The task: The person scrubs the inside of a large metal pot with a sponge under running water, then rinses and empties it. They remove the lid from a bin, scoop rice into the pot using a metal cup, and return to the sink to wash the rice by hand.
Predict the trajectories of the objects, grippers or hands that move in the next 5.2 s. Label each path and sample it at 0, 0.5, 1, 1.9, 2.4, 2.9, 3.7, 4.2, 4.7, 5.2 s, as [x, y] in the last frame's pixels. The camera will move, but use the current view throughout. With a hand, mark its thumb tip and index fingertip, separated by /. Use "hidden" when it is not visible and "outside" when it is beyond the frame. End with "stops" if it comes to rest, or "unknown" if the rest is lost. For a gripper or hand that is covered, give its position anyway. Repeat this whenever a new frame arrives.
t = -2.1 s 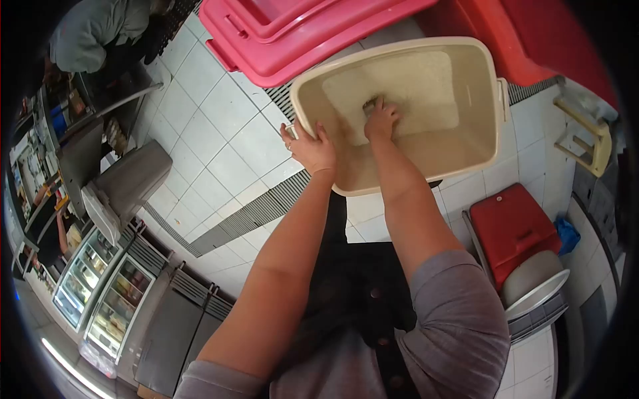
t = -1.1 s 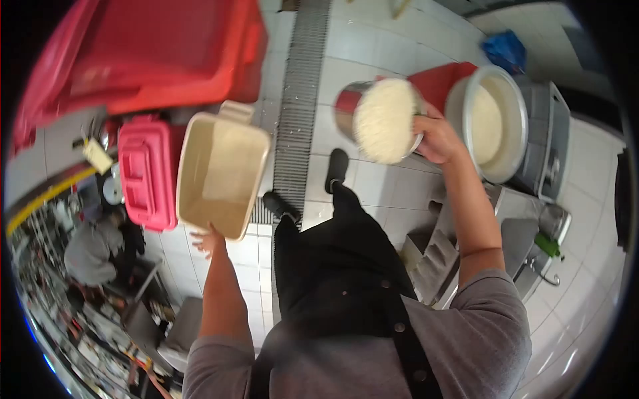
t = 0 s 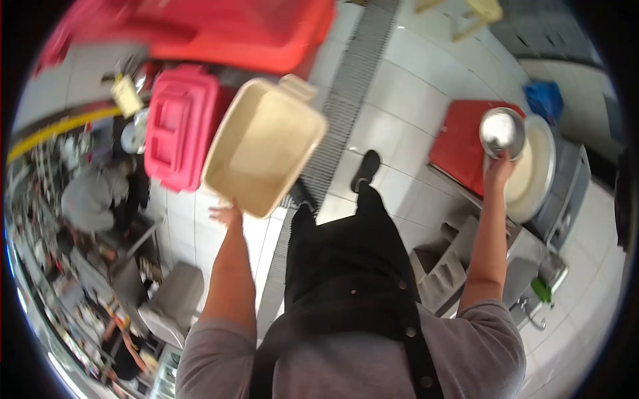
small metal cup: [501, 133] [302, 124] [293, 157] [534, 171] [564, 196] [374, 127] [281, 150] [289, 147] [482, 142] [559, 183]
left hand: [233, 194]/[206, 209] [223, 193]/[215, 194] [223, 192]/[216, 193] [262, 193]/[239, 197] [258, 191]/[248, 194] [240, 193]/[213, 209] [229, 194]/[215, 194] [232, 190]/[212, 200] [253, 210]/[227, 210] [312, 142]/[295, 139]
right hand: [501, 151]/[510, 143] [274, 145]/[265, 128] [269, 157]/[258, 146] [553, 186]/[554, 173] [571, 202]/[581, 193] [381, 136]/[382, 125] [254, 159]/[255, 148] [273, 160]/[268, 141] [532, 175]/[532, 154] [574, 204]/[586, 196]

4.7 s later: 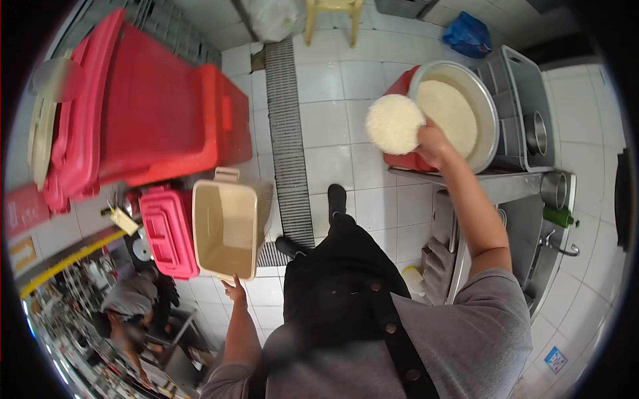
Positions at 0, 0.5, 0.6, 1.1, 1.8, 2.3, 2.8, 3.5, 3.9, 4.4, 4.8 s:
small metal cup: [396, 125] [501, 102] [519, 102] [354, 108] [232, 228] [232, 228] [232, 228] [232, 228] [232, 228] [234, 227] [243, 229]
beige plastic bin lid: [42, 130] [42, 130] [42, 130] [42, 130] [52, 121] [33, 150] [149, 311] [236, 318] [237, 325] [292, 329] [278, 324]
left hand: [235, 274]/[220, 281] [223, 215]/[223, 215] [220, 217]/[221, 217] [207, 268]/[212, 267] [31, 185]/[44, 167] [25, 224]/[31, 203] [169, 354]/[159, 331] [251, 342]/[255, 329] [249, 335]/[250, 328] [311, 355]/[313, 351] [295, 342]/[298, 338]
right hand: [407, 129]/[401, 109] [513, 111]/[517, 91] [527, 110]/[531, 91] [354, 127]/[364, 102] [238, 183]/[237, 181] [381, 185]/[377, 185] [389, 156]/[388, 158] [318, 155]/[315, 153] [235, 219]/[230, 210] [234, 220]/[230, 210] [250, 227]/[240, 219]

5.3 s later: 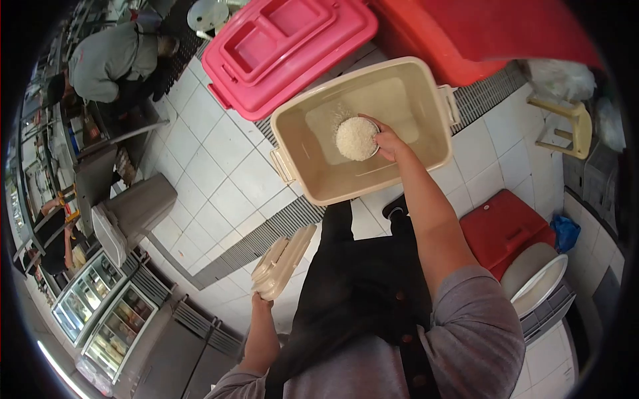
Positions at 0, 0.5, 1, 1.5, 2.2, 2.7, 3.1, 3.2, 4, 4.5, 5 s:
small metal cup: [358, 139] [533, 251] [553, 321] [569, 335] hidden hidden hidden hidden hidden hidden hidden
beige plastic bin lid: [284, 261] [279, 268] [348, 315] [308, 311] [311, 237] [365, 134] [372, 125] [376, 124] [311, 96] [311, 96] hidden
left hand: [266, 283]/[271, 282] [279, 297]/[274, 290] [325, 363]/[311, 362] [301, 347]/[290, 349] [261, 285]/[269, 259] [379, 190]/[393, 185] [344, 171]/[313, 155] [348, 168]/[306, 139] [342, 178]/[302, 169] [548, 244]/[538, 237] [561, 245]/[555, 244]
right hand: [371, 140]/[359, 118] [537, 265]/[542, 238] [546, 325]/[559, 322] [562, 336]/[573, 340] [450, 133]/[413, 145] [455, 80]/[446, 81] [419, 118]/[429, 101] [411, 120]/[432, 100] [541, 258]/[546, 256] [532, 296]/[534, 294] [519, 311]/[511, 313]

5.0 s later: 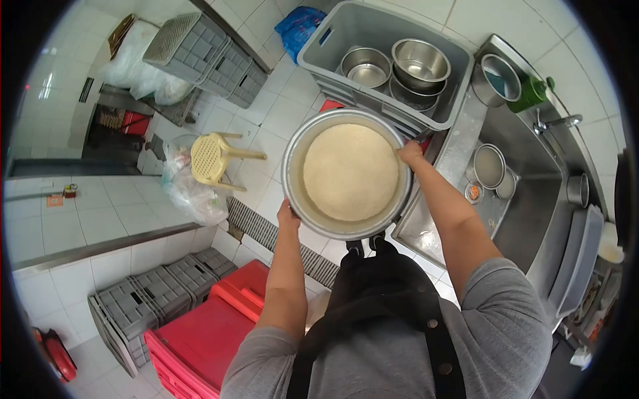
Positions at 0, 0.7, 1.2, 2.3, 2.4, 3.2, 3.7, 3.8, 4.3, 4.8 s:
large metal pot: [346, 174] [487, 266] [570, 224] [553, 174] [554, 175] [550, 171] [548, 153] [548, 149] stops
left hand: [285, 198]/[292, 195] [299, 125]/[314, 141] [478, 108]/[472, 127] [496, 95]/[468, 95] [495, 95]/[468, 95] [526, 92]/[504, 76] [519, 102]/[499, 86] stops
right hand: [393, 152]/[406, 147] [511, 211]/[499, 211] [561, 215]/[554, 216] [536, 136]/[530, 131] [541, 142]/[534, 138] [557, 201]/[562, 200] [511, 124]/[514, 116] [497, 122]/[504, 113] [514, 134]/[512, 128] [501, 183]/[499, 165]

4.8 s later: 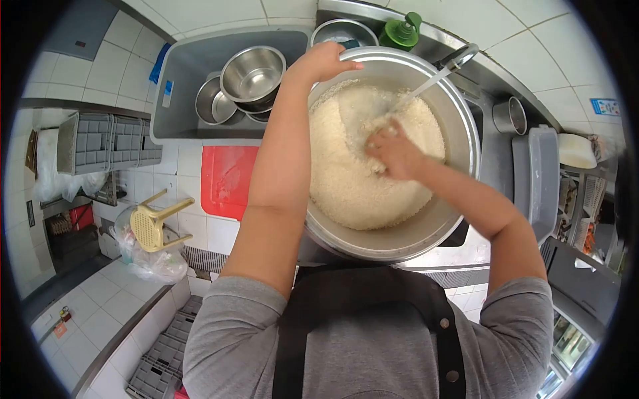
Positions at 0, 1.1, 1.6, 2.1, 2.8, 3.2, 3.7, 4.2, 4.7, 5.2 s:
right hand: [378, 172]/[370, 151] [360, 116]/[367, 92] [376, 136]/[374, 127] [348, 185]/[344, 169] [332, 140]/[329, 125] [345, 92]/[348, 92] [380, 168]/[374, 154] [346, 147]/[338, 123] [372, 121]/[369, 105] [397, 152]/[394, 152]

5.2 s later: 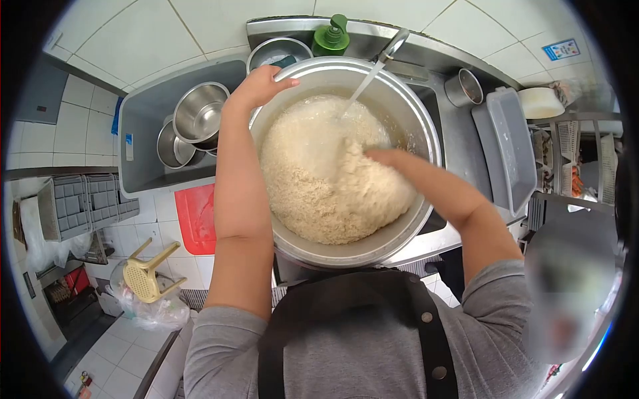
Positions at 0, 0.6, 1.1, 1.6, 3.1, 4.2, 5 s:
right hand: [355, 155]/[353, 155] [327, 133]/[344, 110] [309, 165]/[301, 153] [319, 139]/[313, 118] [335, 155]/[331, 139] [306, 186]/[303, 171] [298, 146]/[297, 131]

